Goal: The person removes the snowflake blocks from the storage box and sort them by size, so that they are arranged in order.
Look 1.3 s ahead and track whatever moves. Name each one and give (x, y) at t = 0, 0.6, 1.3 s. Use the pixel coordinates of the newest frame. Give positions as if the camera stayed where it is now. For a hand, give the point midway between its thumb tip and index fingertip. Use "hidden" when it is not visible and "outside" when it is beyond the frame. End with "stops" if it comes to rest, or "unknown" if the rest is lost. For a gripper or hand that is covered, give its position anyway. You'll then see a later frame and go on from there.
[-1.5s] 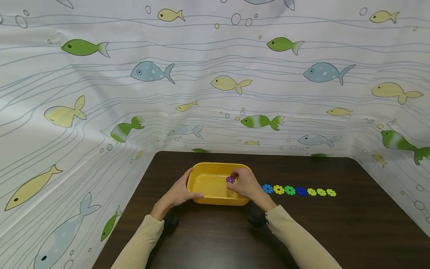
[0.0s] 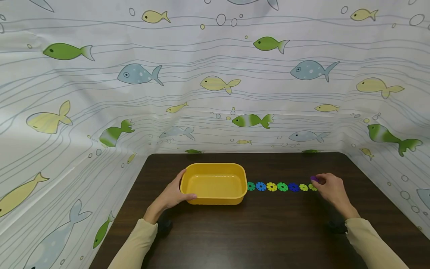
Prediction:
small purple snowflake block: (314, 179) (330, 184) (330, 185)
right hand: (314, 182) (331, 186) (332, 188)

